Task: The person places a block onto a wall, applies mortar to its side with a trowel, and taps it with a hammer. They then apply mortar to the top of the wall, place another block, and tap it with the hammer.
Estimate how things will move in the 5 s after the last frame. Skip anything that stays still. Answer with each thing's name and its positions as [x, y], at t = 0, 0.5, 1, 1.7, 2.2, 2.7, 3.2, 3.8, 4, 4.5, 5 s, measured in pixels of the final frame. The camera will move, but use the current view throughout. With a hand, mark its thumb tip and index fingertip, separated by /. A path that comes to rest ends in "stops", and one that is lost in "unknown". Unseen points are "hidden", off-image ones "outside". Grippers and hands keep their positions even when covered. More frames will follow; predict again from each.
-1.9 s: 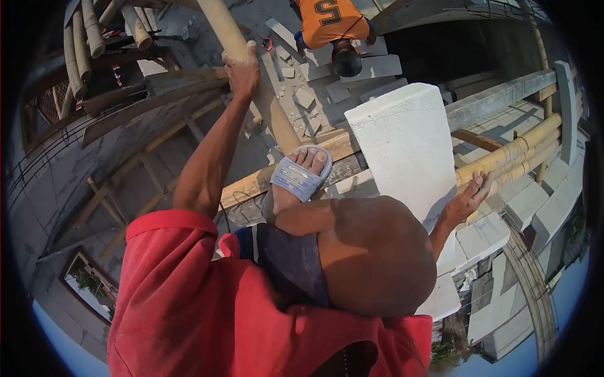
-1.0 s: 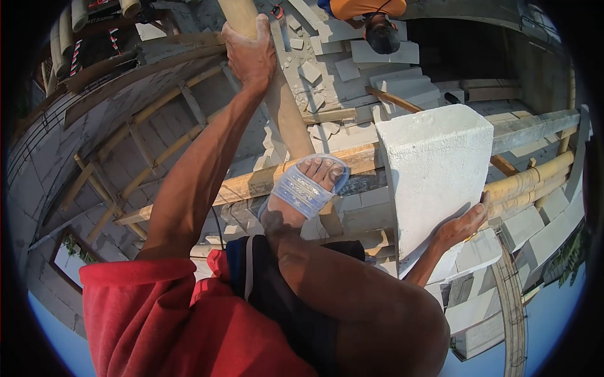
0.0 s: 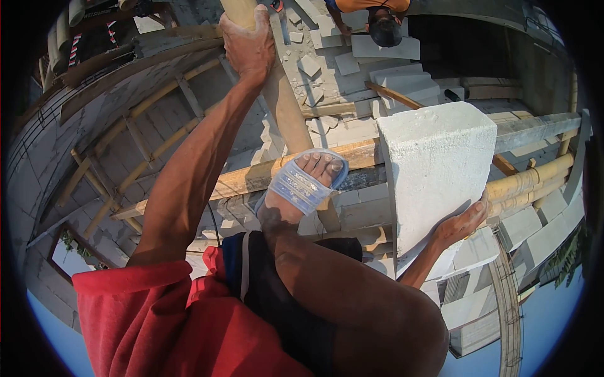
left hand: [279, 0]/[235, 14] [285, 3]/[236, 13] [267, 8]/[228, 16] [283, 1]/[232, 15] [288, 2]/[233, 14] [266, 9]/[227, 17] [268, 8]/[227, 16] [282, 1]/[233, 14] outside/[235, 13] [283, 2]/[234, 15] [268, 8]/[228, 16]

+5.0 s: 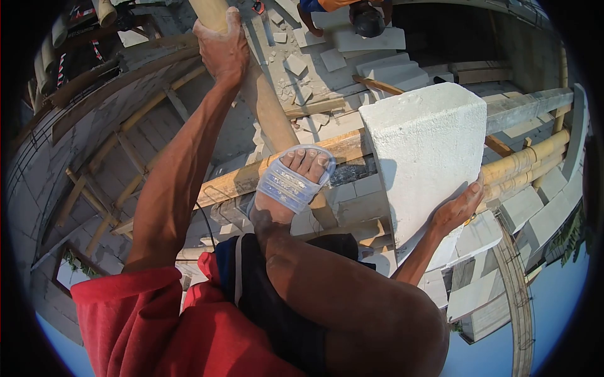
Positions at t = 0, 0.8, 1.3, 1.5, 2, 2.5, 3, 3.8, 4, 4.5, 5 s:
left hand: [239, 9]/[202, 22] [237, 10]/[202, 23] [238, 6]/[201, 20] [245, 8]/[212, 20] [242, 8]/[214, 20] [242, 8]/[220, 21] [247, 7]/[220, 19] [238, 8]/[204, 21] stops
right hand: [479, 186]/[478, 170] [480, 188]/[478, 171] [478, 185]/[478, 169] [483, 192]/[486, 180] [530, 265]/[528, 277] [430, 209]/[460, 194] [426, 211]/[451, 191] stops

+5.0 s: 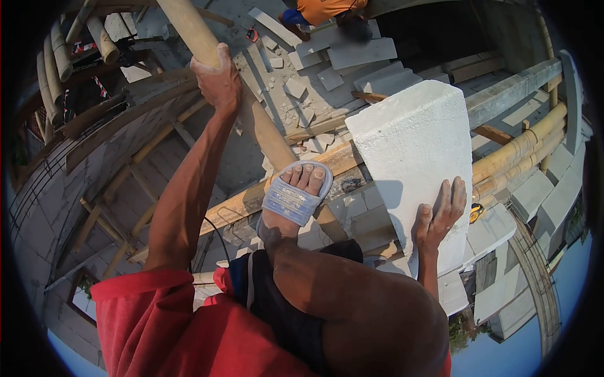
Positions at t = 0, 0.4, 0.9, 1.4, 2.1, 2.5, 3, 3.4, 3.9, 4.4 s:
left hand: [225, 44]/[196, 59] [225, 44]/[196, 58] [224, 46]/[199, 58] [224, 46]/[198, 58] [211, 67]/[229, 64] [289, 112]/[281, 92] [295, 108]/[284, 93] [299, 103]/[286, 91] [306, 99]/[304, 93] [305, 97]/[305, 101]

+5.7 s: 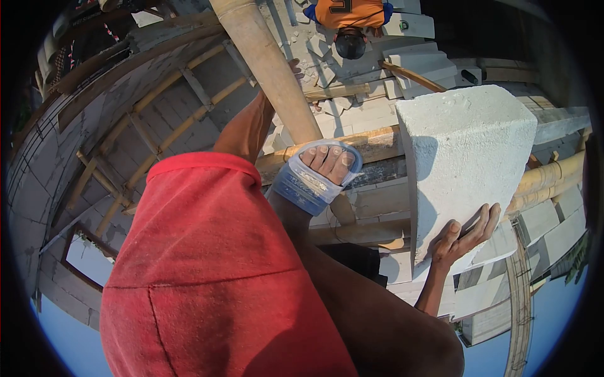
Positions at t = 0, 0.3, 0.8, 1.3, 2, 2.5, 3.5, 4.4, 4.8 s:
short white concrete block: hidden hidden hidden [326, 0] [314, 10] [278, 49] hidden outside [427, 370]
left hand: [296, 60]/[296, 62] [276, 57]/[276, 59] [269, 46]/[271, 50] [275, 33]/[279, 39] [280, 13]/[289, 25] [247, 43]/[259, 55] unknown

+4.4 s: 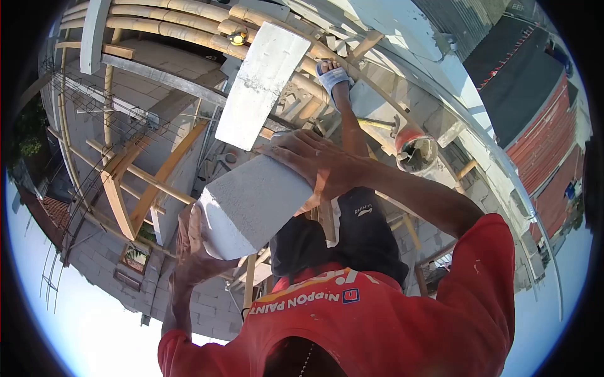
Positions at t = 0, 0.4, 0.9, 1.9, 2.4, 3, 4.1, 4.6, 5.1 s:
short white concrete block: [255, 205] [270, 95] [268, 73] [268, 73] [272, 76] [270, 78] [273, 66] stops
short white concrete block: hidden hidden hidden hidden [245, 154] [245, 154] [227, 196] [273, 168] [375, 94]
left hand: [231, 259]/[190, 205] [249, 124]/[222, 102] [250, 94]/[238, 96] [236, 104]/[249, 103] [254, 169]/[264, 162] [242, 169]/[260, 160] [222, 214]/[232, 205] [257, 196]/[248, 177] [283, 82]/[252, 72]
right hand: [301, 215]/[266, 147] [252, 89]/[249, 71] [238, 86]/[241, 73] [241, 87]/[234, 66] [239, 101]/[229, 79] [236, 106]/[227, 84] [239, 165]/[237, 139] [296, 158]/[307, 147] [377, 103]/[409, 102]

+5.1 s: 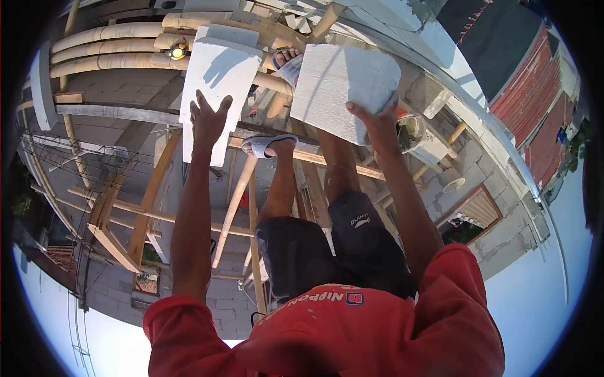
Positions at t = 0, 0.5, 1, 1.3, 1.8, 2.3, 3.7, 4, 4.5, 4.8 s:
short white concrete block: [344, 92] [368, 79] [361, 86] [367, 81] [365, 85] [357, 97] [355, 94] [358, 95] [358, 96] [359, 100]
left hand: [231, 98]/[195, 93] [234, 72]/[203, 105] [237, 75]/[203, 105] [236, 75]/[205, 104] [235, 76]/[213, 96] [239, 74]/[220, 87] [239, 73]/[219, 87] [239, 73]/[213, 87] [233, 73]/[213, 90] [231, 73]/[214, 85]
right hand: [349, 107]/[389, 92] [368, 94]/[397, 75] [364, 98]/[392, 78] [362, 95]/[393, 75] [355, 94]/[391, 87] [340, 104]/[376, 104] stops

